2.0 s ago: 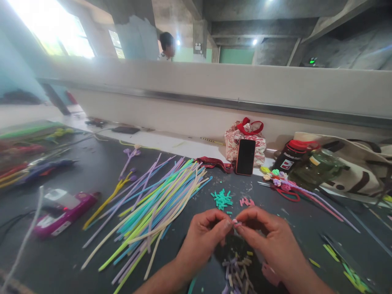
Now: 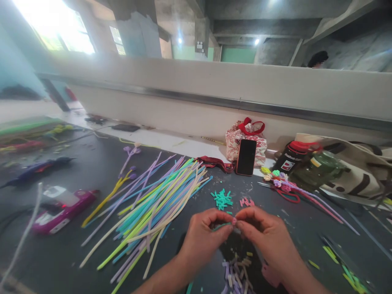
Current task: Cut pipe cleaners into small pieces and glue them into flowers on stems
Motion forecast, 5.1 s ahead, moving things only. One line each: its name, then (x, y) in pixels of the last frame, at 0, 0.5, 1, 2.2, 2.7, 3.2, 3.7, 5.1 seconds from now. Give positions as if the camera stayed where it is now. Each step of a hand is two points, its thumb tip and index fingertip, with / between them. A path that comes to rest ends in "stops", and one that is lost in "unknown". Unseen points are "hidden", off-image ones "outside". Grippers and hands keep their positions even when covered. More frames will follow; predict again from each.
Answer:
left hand: (235, 226)/(236, 224) (231, 225)/(228, 227) (232, 231)/(230, 235) (231, 225)/(229, 233) (233, 227)/(231, 233) (235, 235)/(232, 240) (223, 228)/(223, 234) (239, 230)/(235, 237)
right hand: (238, 220)/(236, 223) (249, 223)/(241, 221) (236, 237)/(228, 228) (243, 225)/(234, 211) (237, 227)/(231, 219) (241, 234)/(236, 234) (263, 231)/(262, 242) (239, 234)/(238, 237)

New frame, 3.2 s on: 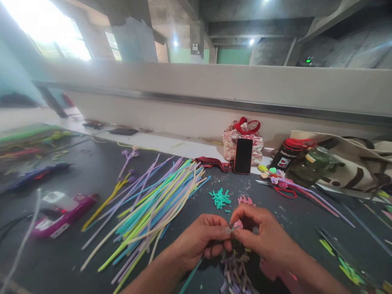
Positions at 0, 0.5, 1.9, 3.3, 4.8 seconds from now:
teal pipe cleaner stem with pink flower: (208, 252) (207, 248) (208, 252) (211, 240) (209, 237)
left hand: (231, 232)/(229, 238) (218, 226)/(218, 232) (234, 227)/(232, 234) (227, 234)/(238, 233) (220, 213)/(220, 217)
right hand: (237, 232)/(232, 231) (257, 227)/(257, 238) (234, 231)/(234, 234) (241, 232)/(244, 240) (245, 235)/(249, 247)

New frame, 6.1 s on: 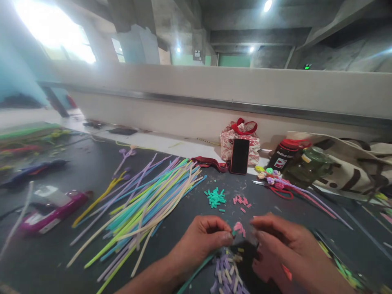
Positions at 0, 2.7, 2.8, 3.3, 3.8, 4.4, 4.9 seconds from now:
teal pipe cleaner stem with pink flower: (209, 257) (210, 250) (210, 248) (209, 248) (209, 248) (208, 248) (201, 255)
pink hot glue gun: (274, 271) (273, 244) (273, 240) (269, 238) (267, 236) (268, 243) (272, 258)
left hand: (235, 239)/(232, 241) (221, 218)/(221, 226) (221, 219)/(222, 226) (221, 219)/(222, 225) (222, 219)/(222, 228) (223, 219)/(220, 231) (221, 213)/(219, 219)
right hand: (259, 235)/(251, 236) (243, 228)/(236, 228) (240, 207)/(233, 221) (240, 213)/(235, 225) (246, 214)/(236, 223) (239, 217)/(230, 218) unknown

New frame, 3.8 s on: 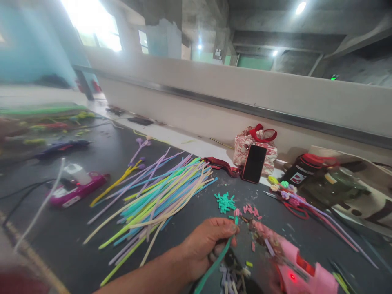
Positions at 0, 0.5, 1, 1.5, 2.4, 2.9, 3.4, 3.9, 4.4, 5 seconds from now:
teal pipe cleaner stem with pink flower: (221, 256) (220, 256) (213, 263) (215, 259) (212, 265) (214, 249) (212, 244) stops
pink hot glue gun: (293, 260) (294, 268) (293, 285) outside (275, 288) stops
left hand: (238, 229)/(235, 238) (238, 229)/(233, 240) (237, 222)/(233, 228) (238, 223)/(233, 231) (238, 225)/(231, 230) (232, 219)/(230, 223) (228, 212)/(228, 218) (227, 213)/(227, 221) stops
right hand: (264, 229)/(249, 235) (256, 230)/(242, 228) unknown

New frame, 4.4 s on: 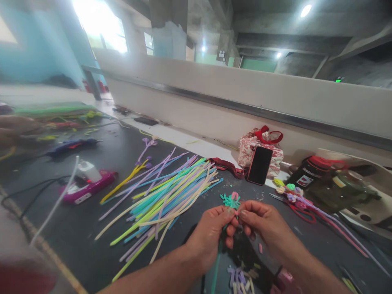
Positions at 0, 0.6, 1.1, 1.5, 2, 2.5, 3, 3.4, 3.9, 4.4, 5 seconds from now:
teal pipe cleaner stem with pink flower: (220, 245) (221, 245) (219, 253) (221, 254) (221, 255) (220, 257) (220, 257) (221, 255) (221, 254) (226, 252) (233, 246)
left hand: (237, 211)/(236, 225) (236, 211)/(235, 224) (243, 223)/(237, 230) (244, 226)/(239, 234) (246, 227)/(238, 233) (246, 228)/(239, 234) (246, 229)/(239, 235) (247, 232)/(240, 236) (243, 231)/(239, 235) (244, 232)/(244, 238) (247, 225)/(241, 229)
right hand: (238, 213)/(239, 221) (238, 214)/(241, 222) (257, 223)/(259, 229) (255, 221)/(252, 226) (255, 220)/(252, 223) (255, 219)/(255, 223) (254, 217)/(253, 222) (252, 217)/(252, 221) (259, 214)/(252, 216) (264, 218)/(260, 219) (252, 220)/(248, 228)

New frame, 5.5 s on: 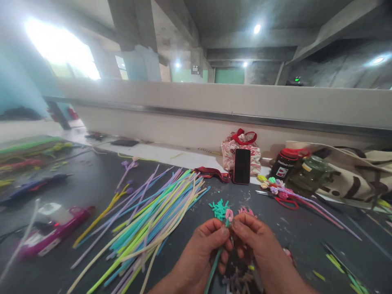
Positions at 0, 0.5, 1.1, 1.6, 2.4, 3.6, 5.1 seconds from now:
teal pipe cleaner stem with pink flower: (218, 255) (217, 253) (222, 254) (222, 254) (218, 256) (194, 271) (207, 267)
left hand: (229, 229)/(224, 239) (223, 222)/(219, 232) (223, 222)/(222, 231) (224, 226)/(223, 233) (222, 231)/(223, 240) (228, 241)/(224, 243) (231, 234)/(225, 240)
right hand: (231, 222)/(235, 237) (224, 217)/(226, 219) (223, 215)/(225, 219) (223, 216)/(223, 220) (226, 221)/(226, 226) (240, 225)/(228, 223) (232, 226)/(236, 237)

